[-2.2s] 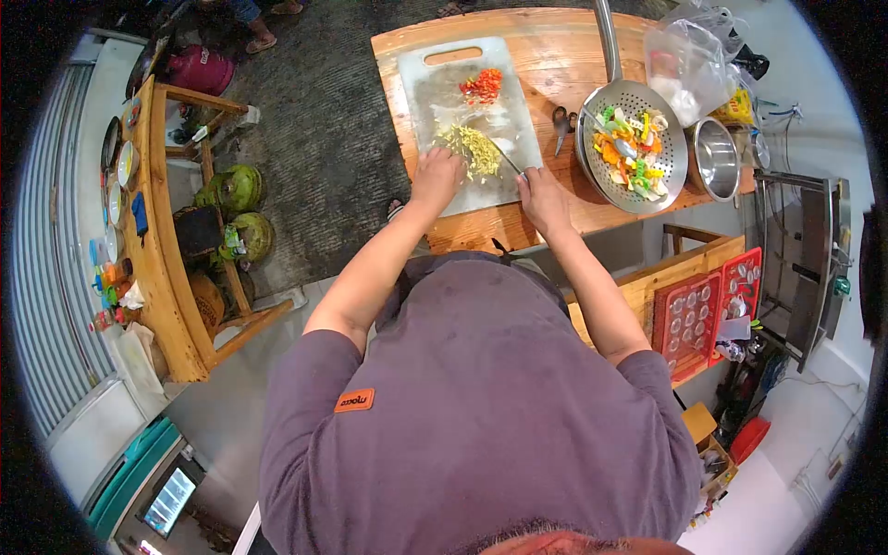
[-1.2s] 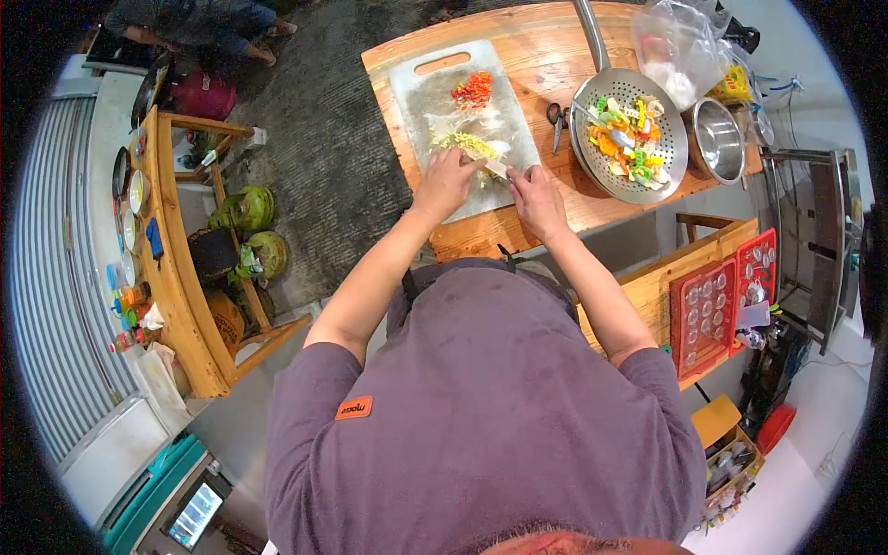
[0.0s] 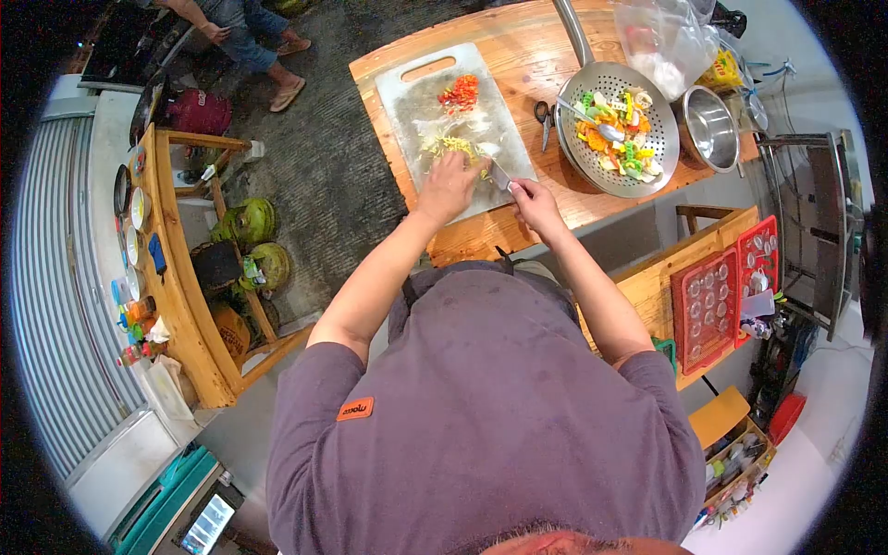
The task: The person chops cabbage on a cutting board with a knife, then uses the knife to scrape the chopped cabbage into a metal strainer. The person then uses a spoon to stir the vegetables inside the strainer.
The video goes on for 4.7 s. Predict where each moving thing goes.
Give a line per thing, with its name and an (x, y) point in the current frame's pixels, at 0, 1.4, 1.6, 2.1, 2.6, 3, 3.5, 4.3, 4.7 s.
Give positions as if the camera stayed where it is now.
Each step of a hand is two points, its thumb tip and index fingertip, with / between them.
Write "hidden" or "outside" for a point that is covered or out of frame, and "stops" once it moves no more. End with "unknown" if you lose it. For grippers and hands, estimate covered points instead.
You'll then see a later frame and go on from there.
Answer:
small kitchen knife: (499, 176) (487, 157) stops
left hand: (468, 181)/(487, 161) (454, 182)/(450, 174) stops
right hand: (511, 186)/(506, 185) (500, 199)/(500, 163) (504, 204)/(498, 165) (500, 200)/(493, 165) (499, 204)/(493, 166) (498, 205)/(489, 168) (502, 207)/(491, 169) (492, 201)/(487, 163) (497, 199)/(490, 161)

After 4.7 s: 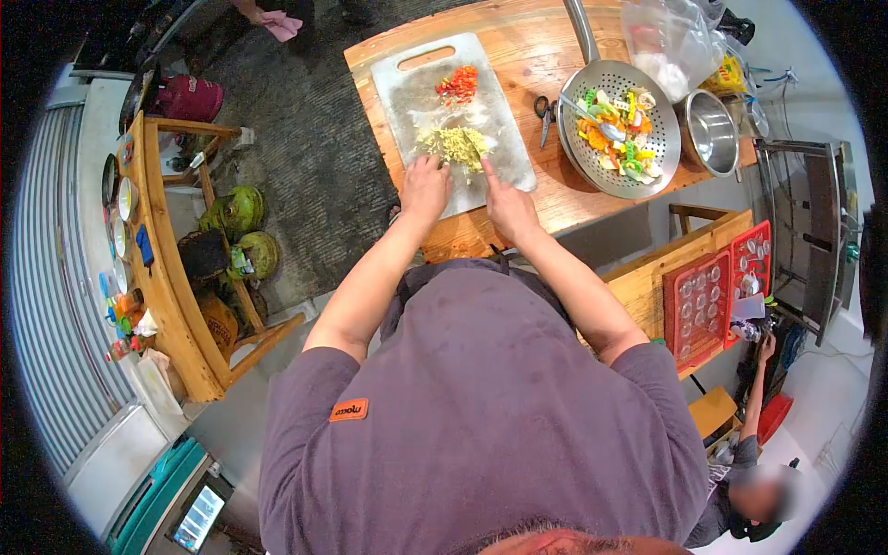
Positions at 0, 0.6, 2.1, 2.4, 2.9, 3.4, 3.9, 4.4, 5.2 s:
small kitchen knife: (479, 153) (472, 160) (484, 155) (487, 150) (491, 146) (496, 144) (498, 141) (486, 152) (491, 146)
right hand: (493, 195)/(487, 156) (488, 203)/(480, 167) (504, 199)/(492, 161) (504, 193)/(495, 156) (505, 185)/(497, 149) (509, 187)/(503, 149) (512, 184)/(504, 147) (501, 194)/(495, 159) (505, 185)/(498, 151)

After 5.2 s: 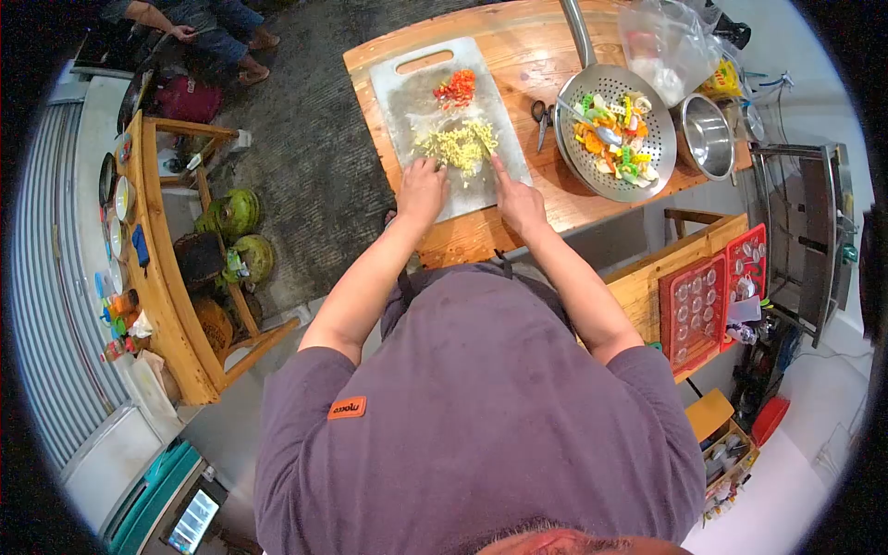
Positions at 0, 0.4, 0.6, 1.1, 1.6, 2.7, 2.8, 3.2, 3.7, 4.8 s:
small kitchen knife: (488, 150) (493, 142) (489, 147) (480, 149) (475, 151) (466, 153) stops
right hand: (501, 189)/(495, 154) (505, 183)/(499, 147) (499, 183)/(496, 150) (492, 187)/(487, 153) (490, 191)/(484, 155) stops

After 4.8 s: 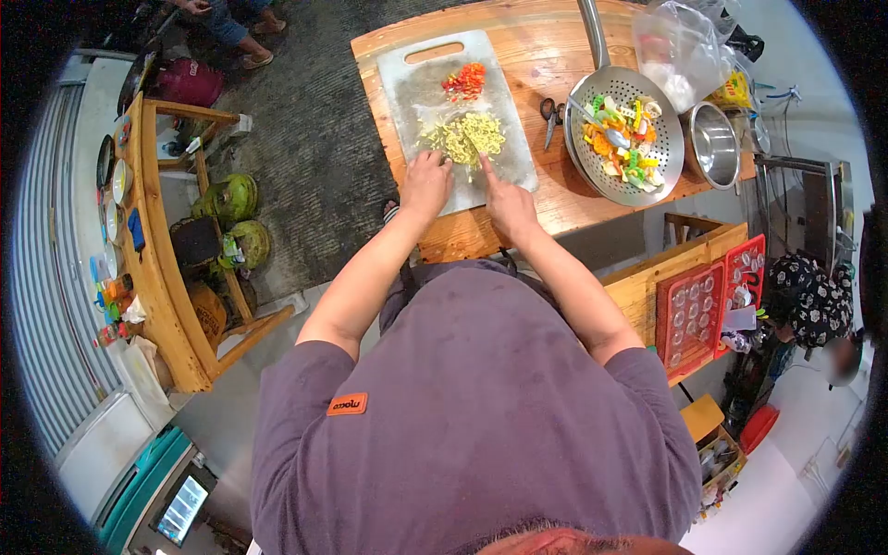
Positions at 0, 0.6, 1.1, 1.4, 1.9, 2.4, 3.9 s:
small kitchen knife: (476, 150) (480, 157) (480, 151) (479, 154) (474, 155) (473, 157) (464, 166)
right hand: (493, 191)/(484, 152) (487, 183)/(495, 153) (486, 172)/(498, 173) (485, 175)/(496, 176) (483, 177)/(492, 178) (478, 176)/(489, 175) (472, 188)/(483, 192)

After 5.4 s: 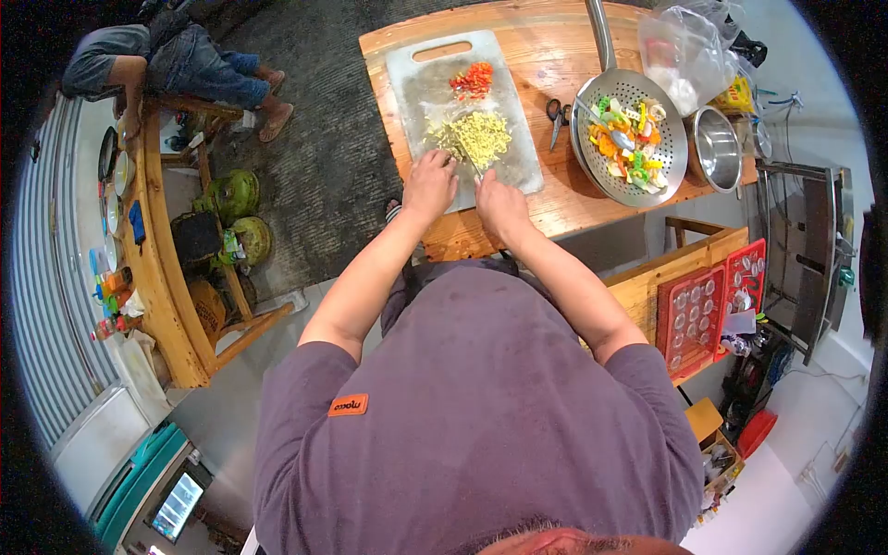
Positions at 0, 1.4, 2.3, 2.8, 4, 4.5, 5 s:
small kitchen knife: (470, 162) (477, 151) (500, 161) (483, 173) (480, 163) (474, 162) (470, 165)
left hand: (454, 179)/(453, 162) (456, 179)/(455, 162) (470, 151)/(458, 145) (457, 167)/(456, 158) stops
right hand: (476, 182)/(490, 184) (483, 169)/(496, 172) (506, 183)/(521, 187) (490, 194)/(503, 198) (486, 183)/(498, 188) (478, 180)/(491, 186) (475, 185)/(488, 190)

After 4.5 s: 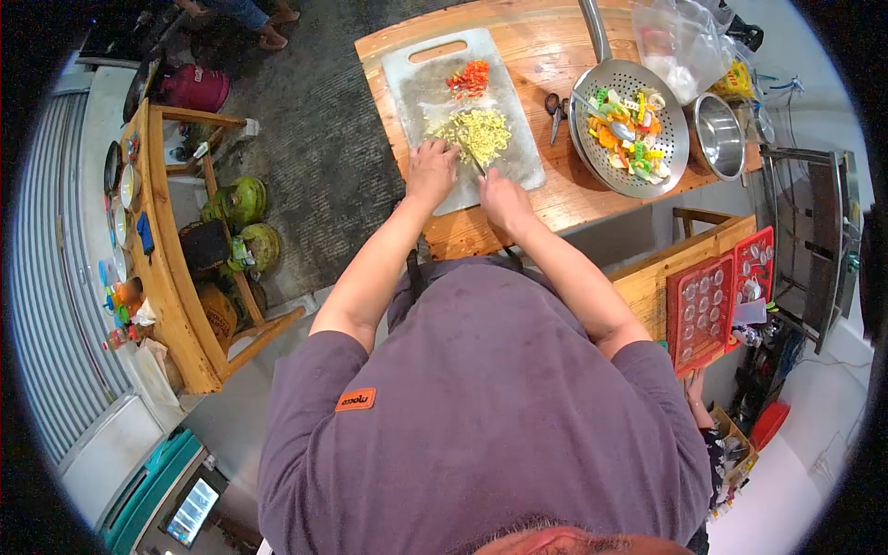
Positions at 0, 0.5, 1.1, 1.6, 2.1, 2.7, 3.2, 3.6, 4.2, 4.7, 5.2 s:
small kitchen knife: (475, 160) (471, 163) (471, 161) (470, 161) (473, 161) (479, 156) (484, 153) (487, 150) (490, 148) (494, 139) (497, 134)
right hand: (480, 178)/(492, 184) (476, 183)/(490, 187) (477, 182)/(491, 186) (477, 183)/(489, 189) (479, 178)/(490, 185) (486, 176)/(497, 180) (489, 173)/(502, 175) (491, 167)/(504, 172) (494, 165)/(507, 172) (499, 157)/(511, 162) (500, 153)/(512, 160)

